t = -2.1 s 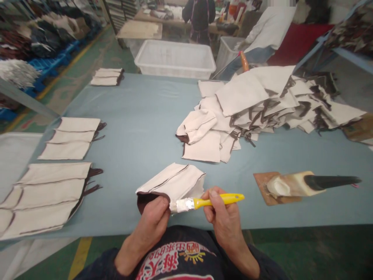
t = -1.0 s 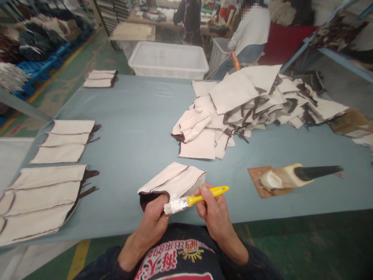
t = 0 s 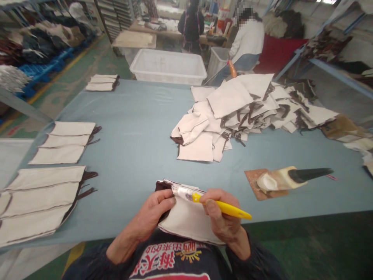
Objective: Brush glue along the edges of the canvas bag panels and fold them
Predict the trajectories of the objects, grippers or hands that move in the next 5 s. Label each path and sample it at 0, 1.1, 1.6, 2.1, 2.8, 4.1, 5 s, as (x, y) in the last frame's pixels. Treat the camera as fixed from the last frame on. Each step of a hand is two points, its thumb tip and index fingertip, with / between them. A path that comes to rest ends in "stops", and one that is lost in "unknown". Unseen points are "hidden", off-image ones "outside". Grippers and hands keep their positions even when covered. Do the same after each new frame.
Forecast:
yellow-handled glue brush: (209, 201) (195, 181) (205, 167) (212, 191) (207, 205) (219, 188) (205, 187)
cream canvas bag with brown lining: (188, 212) (184, 207) (189, 193) (179, 193) (179, 189) (188, 202) (184, 211)
left hand: (180, 199)/(187, 197) (179, 196)/(185, 195) (173, 205)/(177, 212) (171, 203)/(169, 216) (174, 203)/(179, 210) (180, 198)/(186, 194) (176, 205)/(182, 196)
right hand: (205, 197)/(199, 203) (191, 181)/(186, 179) (202, 164)/(198, 166) (209, 187)/(201, 194) (203, 197)/(196, 206) (222, 180)/(212, 190) (204, 186)/(197, 191)

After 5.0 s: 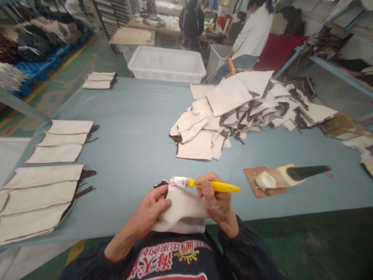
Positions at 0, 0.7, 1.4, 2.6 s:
yellow-handled glue brush: (203, 184) (208, 179) (219, 178) (201, 196)
cream canvas bag with brown lining: (182, 208) (180, 204) (177, 193) (168, 185)
left hand: (174, 202)/(180, 193) (171, 198)/(179, 191) (165, 197)/(170, 206) (166, 200)/(170, 209)
right hand: (202, 184)/(195, 189) (210, 176)/(200, 180) (223, 172)/(211, 180) (201, 186)/(193, 198)

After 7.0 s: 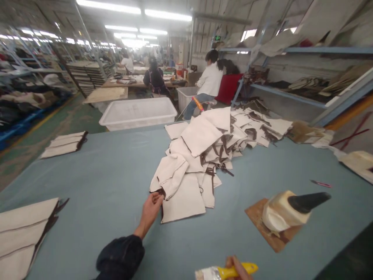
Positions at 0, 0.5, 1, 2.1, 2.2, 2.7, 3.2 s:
yellow-handled glue brush: hidden hidden (278, 270) outside outside outside outside
cream canvas bag with brown lining: (169, 174) (169, 194) (169, 225) outside outside outside outside

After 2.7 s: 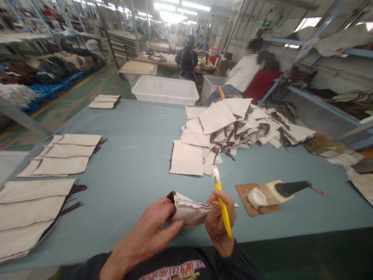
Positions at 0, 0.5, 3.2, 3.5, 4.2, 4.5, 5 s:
yellow-handled glue brush: (221, 201) (224, 205) (279, 201) (284, 209) (272, 208) (266, 198) (215, 195)
cream canvas bag with brown lining: (189, 210) (190, 219) hidden hidden hidden (198, 199) (178, 188)
left hand: (178, 216)/(175, 222) (183, 218)/(189, 219) unknown
right hand: (216, 203)/(213, 194) (224, 207)/(214, 195) (281, 196)/(270, 201) (292, 204)/(277, 207) (274, 210)/(270, 208) (270, 190)/(261, 195) (220, 184)/(212, 196)

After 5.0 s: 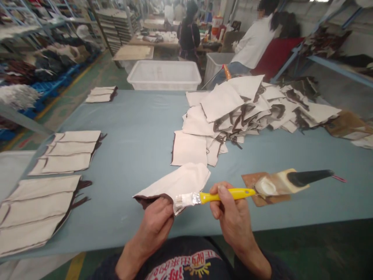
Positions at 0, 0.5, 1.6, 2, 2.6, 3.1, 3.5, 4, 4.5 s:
yellow-handled glue brush: (214, 197) (206, 208) (205, 209) (201, 186) (205, 184) (207, 185) (210, 179) (205, 184) (207, 183)
cream canvas bag with brown lining: (174, 187) (172, 194) (175, 194) (176, 192) (182, 202) (180, 200) stops
left hand: (171, 210)/(184, 213) (167, 214)/(177, 221) (171, 211)/(176, 221) (171, 202)/(179, 203) (179, 197)/(185, 192) (178, 191)/(183, 193) (179, 191)/(183, 192) (181, 194)/(185, 194) (177, 193)/(181, 193)
right hand: (220, 185)/(211, 197) (210, 192)/(204, 205) (210, 193)/(205, 207) (210, 172)/(203, 183) (205, 179)/(198, 185) (205, 181)/(198, 187) (212, 174)/(203, 181) (205, 177)/(198, 185) (212, 175)/(202, 183)

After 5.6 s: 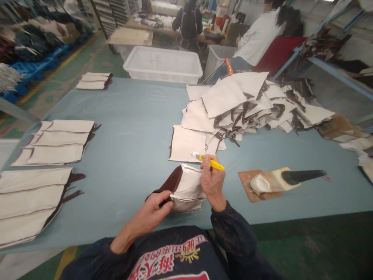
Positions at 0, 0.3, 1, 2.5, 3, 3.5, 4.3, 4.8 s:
yellow-handled glue brush: (208, 161) (222, 186) (213, 199) (220, 191) (212, 181) (200, 176) (192, 199) (192, 175)
cream canvas bag with brown lining: (181, 189) (177, 196) (177, 190) (184, 198) (182, 197) (179, 201) (174, 204) (176, 204)
left hand: (177, 202)/(175, 210) (174, 202)/(169, 214) (175, 199)/(173, 212) (184, 191)/(187, 194) (184, 191)/(188, 191) (181, 193)/(181, 198) (177, 192)/(180, 196) (176, 187)/(180, 192)
right hand: (208, 158)/(202, 159) (224, 176)/(213, 184) (207, 194)/(199, 200) (213, 185)/(205, 191) (207, 179)/(200, 179) (199, 176)/(193, 174) (188, 202)/(182, 201) (191, 173)/(186, 175)

